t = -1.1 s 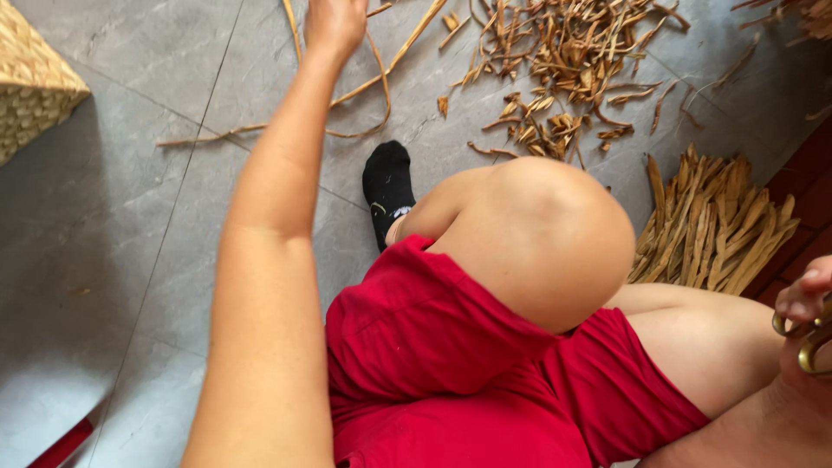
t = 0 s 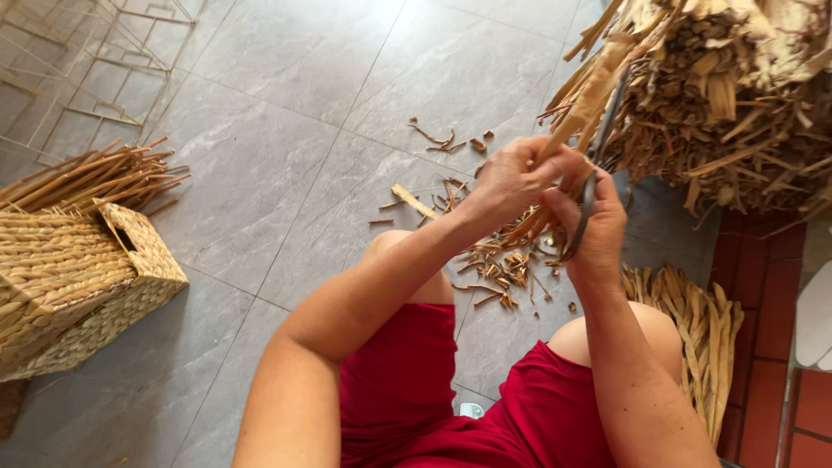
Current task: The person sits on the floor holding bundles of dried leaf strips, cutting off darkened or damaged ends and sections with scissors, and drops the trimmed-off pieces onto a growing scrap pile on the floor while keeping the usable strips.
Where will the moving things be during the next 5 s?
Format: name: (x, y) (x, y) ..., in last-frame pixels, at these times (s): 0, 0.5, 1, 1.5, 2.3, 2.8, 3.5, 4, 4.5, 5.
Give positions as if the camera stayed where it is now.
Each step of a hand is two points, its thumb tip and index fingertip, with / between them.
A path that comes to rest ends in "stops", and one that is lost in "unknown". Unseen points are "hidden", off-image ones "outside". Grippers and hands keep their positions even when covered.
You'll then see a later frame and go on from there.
large metal scissors: (594, 162) (611, 174) (627, 195) (649, 208) (644, 212) (587, 233) (629, 239) (536, 286) (566, 323) (749, 263)
bunch of long dried leaf strips: (578, 117) (552, 177) (494, 152) (491, 152) (510, 185) (521, 215) (538, 226) (481, 217) (416, 177) (562, 245)
left hand: (568, 160)/(565, 161) (537, 195)/(554, 208) (448, 93)/(455, 106) (430, 87)/(442, 98) (513, 161)/(523, 162) (518, 158)/(526, 169) (522, 172)/(523, 193) (501, 169)/(486, 151) (371, 68)/(382, 67) (553, 244)/(548, 267)
right hand: (553, 191)/(574, 167) (567, 203)/(585, 178) (580, 227)/(591, 195) (606, 229)/(620, 208) (597, 225)/(616, 196) (559, 249)/(570, 219) (596, 211)/(609, 200) (512, 335)/(509, 287) (566, 338)/(542, 291) (654, 250)/(697, 247)

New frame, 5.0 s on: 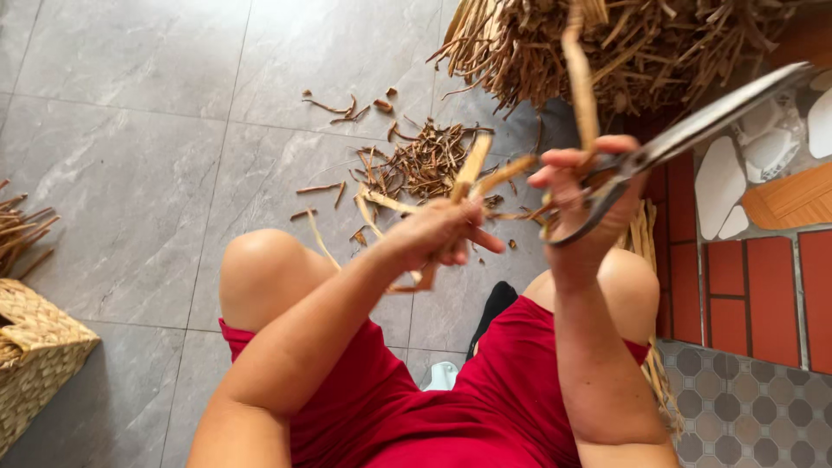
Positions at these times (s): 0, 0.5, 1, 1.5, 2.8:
large metal scissors: (637, 161) (447, 279) (538, 266) (603, 147) (506, 204)
bunch of long dried leaf strips: (474, 189) (390, 165) (331, 157) (534, 193) (439, 203)
left hand: (468, 189)/(471, 213) (366, 72)/(364, 72) (325, 66)/(336, 59) (501, 251)/(512, 247) (454, 177)/(465, 167)
right hand: (555, 170)/(591, 158) (442, 305)/(433, 273) (518, 279)/(512, 248) (552, 181)/(564, 153) (470, 229)/(483, 208)

